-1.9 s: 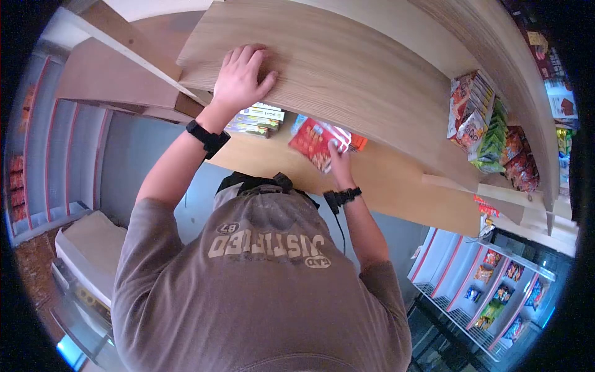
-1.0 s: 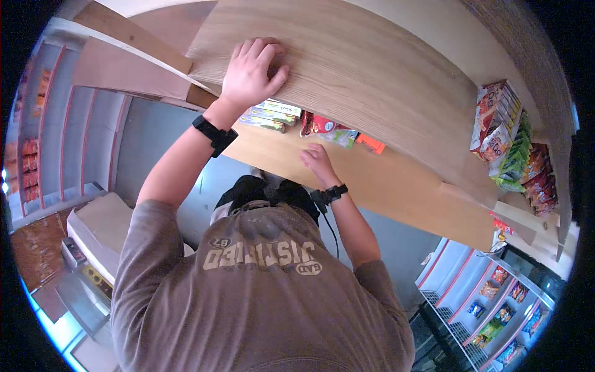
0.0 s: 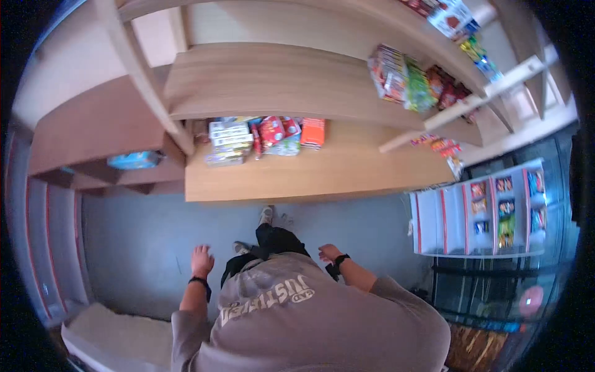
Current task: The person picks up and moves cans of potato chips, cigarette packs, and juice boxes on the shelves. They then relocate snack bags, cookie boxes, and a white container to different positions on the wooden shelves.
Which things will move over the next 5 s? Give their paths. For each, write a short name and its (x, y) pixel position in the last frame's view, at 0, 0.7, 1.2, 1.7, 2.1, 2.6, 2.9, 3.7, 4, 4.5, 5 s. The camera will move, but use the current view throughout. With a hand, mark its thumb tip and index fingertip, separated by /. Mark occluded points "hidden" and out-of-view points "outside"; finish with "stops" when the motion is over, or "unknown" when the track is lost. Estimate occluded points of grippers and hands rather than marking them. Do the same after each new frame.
bunch of orange-and-white snack packets: (392, 84) (392, 84) (398, 85) (394, 87) (422, 98) (295, 187) (283, 129) hidden hidden hidden hidden
left hand: (212, 257)/(208, 248) (347, 177)/(352, 168) (404, 86)/(405, 69) (399, 92)/(401, 75) (422, 106)/(422, 90) (306, 182)/(285, 189) (291, 132)/(284, 137) (274, 205)/(275, 209) (253, 242)/(251, 245) (276, 238)/(272, 240) (273, 232)/(271, 234)
right hand: (319, 249)/(318, 251) (351, 231)/(350, 234) (374, 229)/(371, 230) (384, 219)/(380, 221) (382, 198)/(378, 201) (371, 206)/(367, 207) (373, 214)/(370, 215) (386, 167)/(385, 166) (398, 92)/(404, 77) (390, 75)/(391, 50) (390, 73)/(391, 52)

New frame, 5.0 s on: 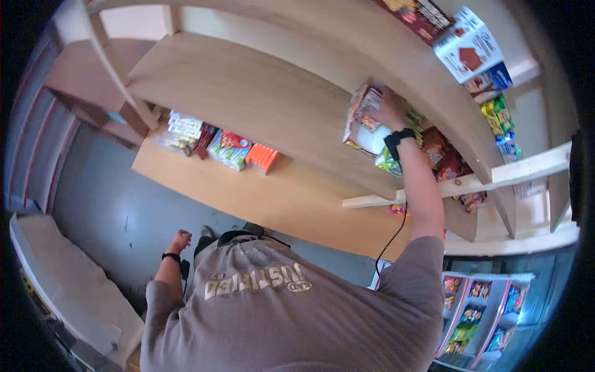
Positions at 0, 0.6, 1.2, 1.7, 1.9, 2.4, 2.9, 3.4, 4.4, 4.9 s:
bunch of orange-and-white snack packets: (372, 106) (380, 110) (259, 193) (262, 135) hidden hidden hidden hidden hidden hidden
red-and-white cardboard display box: (365, 125) (365, 125) (365, 125) (365, 125) (365, 125) (365, 125) (365, 125) (365, 125) (311, 240) (306, 187)
left hand: (190, 234)/(189, 234) (167, 248)/(167, 250) (160, 241)/(160, 242) (150, 261)/(150, 262) (156, 269)/(155, 271) (167, 227)/(165, 226) (204, 162)/(203, 153) (229, 89)/(218, 80) (233, 94)/(219, 81) (234, 92)/(219, 79)
right hand: (369, 114)/(380, 89) (377, 128)/(391, 111) (256, 198)/(257, 192) (257, 137)/(256, 140) (257, 167)/(254, 170) (279, 270)/(279, 272) (279, 274)/(278, 275) (319, 228)/(321, 224) (320, 272)/(324, 266) (302, 212)/(305, 207)

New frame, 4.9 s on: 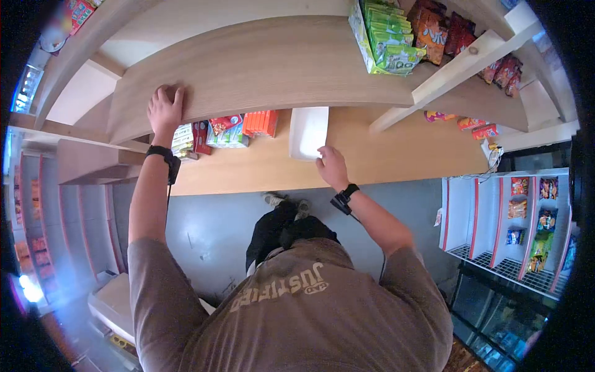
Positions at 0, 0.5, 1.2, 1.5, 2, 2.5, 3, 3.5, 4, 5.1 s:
red-and-white cardboard display box: (309, 132) (306, 111) stops
bunch of green snack packets: (395, 51) (395, 51) (395, 51) (389, 47) (398, 39) (329, 141) (295, 128) stops
bunch of green snack packets: (385, 19) (385, 19) (385, 19) (385, 19) (385, 19) (385, 19) (385, 19) (385, 19) (377, 22) (406, 30)
right hand: (318, 160)/(320, 153) (312, 153)/(313, 146) (393, 66)/(391, 21) (390, 66)/(391, 34) (402, 55)/(418, 35) (338, 158)/(341, 134) (302, 142)/(302, 138) (302, 159)/(301, 157) (369, 35)/outside (406, 47)/(413, 34)

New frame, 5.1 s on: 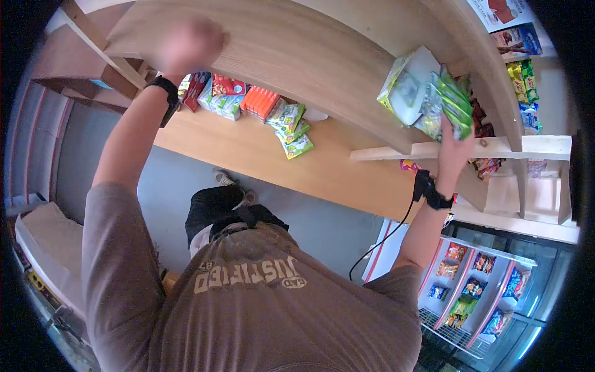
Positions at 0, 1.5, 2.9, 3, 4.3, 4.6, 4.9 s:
bunch of green snack packets: (448, 104) (316, 124) stops
right hand: (444, 117)/(453, 111) (310, 133)/(331, 126) (392, 87)/(397, 86) (404, 82)/(408, 81) (297, 190)/(297, 198) (297, 230)/(296, 232) (291, 240)/(290, 233)

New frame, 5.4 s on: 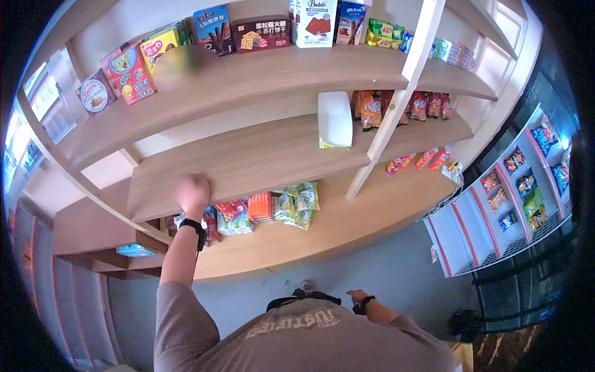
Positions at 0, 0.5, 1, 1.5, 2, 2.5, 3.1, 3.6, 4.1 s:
right hand: (348, 297)/(347, 295) (341, 321)/(341, 315) (334, 316)/(336, 315) (336, 317)/(337, 312) (334, 314)/(335, 313) (337, 314)/(338, 318) (338, 314)/(340, 318) (344, 283)/(346, 283) (323, 161)/(329, 142)

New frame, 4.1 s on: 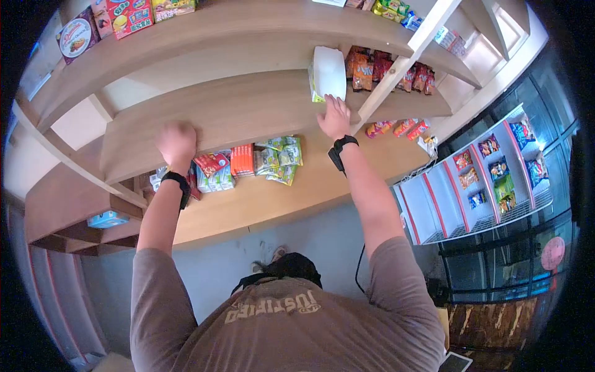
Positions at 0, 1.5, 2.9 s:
green-and-white cardboard display box: (328, 75) (334, 103) (316, 149)
right hand: (320, 113)/(328, 95) (332, 130)/(328, 131) (373, 235)/(370, 232)

